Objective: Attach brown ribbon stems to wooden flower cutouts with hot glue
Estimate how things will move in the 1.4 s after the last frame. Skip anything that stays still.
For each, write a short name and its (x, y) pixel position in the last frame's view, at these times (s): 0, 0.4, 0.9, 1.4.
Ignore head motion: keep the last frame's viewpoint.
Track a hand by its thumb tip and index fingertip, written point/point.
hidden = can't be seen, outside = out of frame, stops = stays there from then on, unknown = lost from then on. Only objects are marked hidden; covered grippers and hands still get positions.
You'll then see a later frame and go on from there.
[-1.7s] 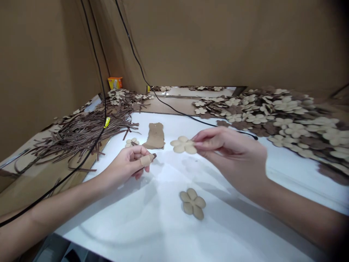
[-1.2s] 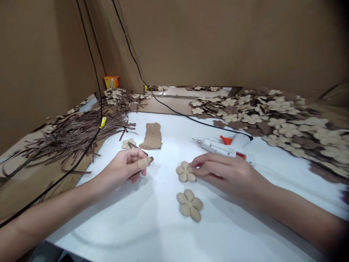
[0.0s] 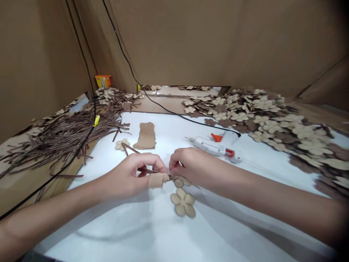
brown ribbon strip: (167, 176) (171, 196) (171, 194) hidden
left hand: (171, 176)/(165, 182) (161, 190)/(163, 201) (166, 193)/(160, 197) (156, 191)/(160, 198)
right hand: (175, 170)/(174, 175) (177, 163)/(176, 168) (174, 172)/(172, 175) (174, 172)/(171, 175)

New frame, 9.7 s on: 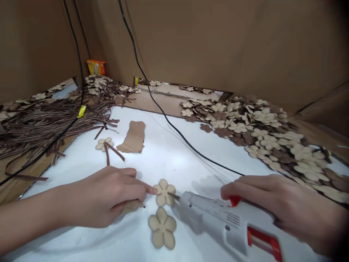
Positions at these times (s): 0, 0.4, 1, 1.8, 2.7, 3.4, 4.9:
brown ribbon strip: (143, 206) (143, 205) (149, 185) (160, 190) (159, 186) (160, 189) (162, 194)
left hand: (138, 200)/(141, 209) (129, 198)/(138, 208) (151, 188)/(148, 191) (167, 196)/(157, 199) (161, 191)/(156, 198) (154, 193)/(156, 196) (156, 194)/(152, 198)

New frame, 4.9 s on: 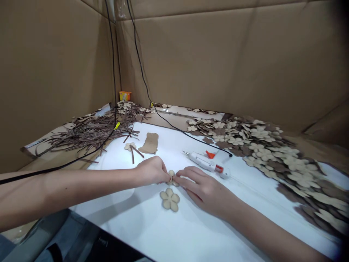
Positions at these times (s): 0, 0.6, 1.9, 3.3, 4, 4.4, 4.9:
brown ribbon strip: (171, 178) (168, 178) (165, 169) (163, 168) (163, 168) (165, 169) (166, 170)
left hand: (167, 179)/(164, 183) (168, 176)/(164, 180) (148, 183)/(161, 177) (147, 182)/(159, 180) (151, 180)/(161, 182) (157, 175)/(160, 180) (155, 175)/(159, 180)
right hand: (187, 183)/(173, 180) (185, 182)/(172, 179) (187, 176)/(174, 173) (186, 177)/(174, 172) stops

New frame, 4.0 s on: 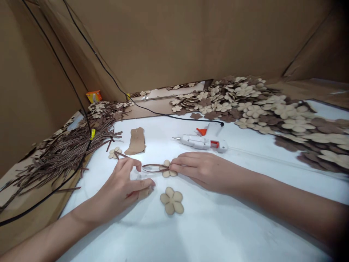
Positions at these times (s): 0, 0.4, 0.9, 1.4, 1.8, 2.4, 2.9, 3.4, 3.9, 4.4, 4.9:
left hand: (145, 187)/(157, 184) (150, 178)/(155, 184) (148, 178)/(155, 183) (143, 174)/(146, 178) (142, 159)/(143, 161) (136, 157)/(134, 167) (130, 151)/(135, 161) (137, 161)/(134, 170) (143, 165)/(139, 172) (138, 156)/(131, 162) (131, 149)/(128, 156)
right hand: (183, 170)/(169, 168) (183, 172)/(169, 169) (183, 172)/(169, 169) (184, 171)/(170, 169) (184, 172)/(168, 169) (184, 172)/(168, 170) (185, 171)/(168, 170) (184, 172)/(169, 170) (186, 173)/(169, 172) (192, 169)/(169, 168) (124, 127)/(111, 134)

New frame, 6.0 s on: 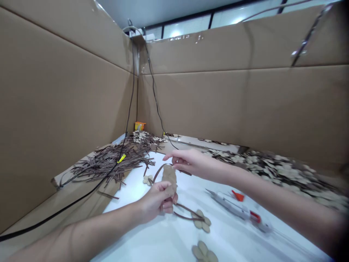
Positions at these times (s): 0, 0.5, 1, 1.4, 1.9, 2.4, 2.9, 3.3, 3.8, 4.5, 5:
brown ribbon strip: (167, 164) (236, 227) (214, 213) (213, 215) (215, 216) (212, 221) (205, 206) (209, 223) (211, 219) (210, 220) (206, 219)
left hand: (182, 188)/(173, 196) (190, 189)/(205, 207) (217, 218)/(209, 230) (214, 217)/(208, 225) (202, 211)/(213, 223) (217, 221)/(216, 227) (214, 219)/(207, 225) (217, 231)/(212, 238) (217, 228)/(210, 231) (215, 218)/(211, 223) (214, 217)/(208, 220)
right hand: (171, 165)/(163, 162) (249, 235)/(221, 212) (226, 218)/(212, 216) (219, 212)/(209, 208) (216, 214)/(206, 216) (216, 207)/(204, 209) (212, 198)/(207, 202) (209, 214)/(204, 216) (213, 216)/(206, 210) (215, 211)/(206, 194) (212, 207)/(209, 196)

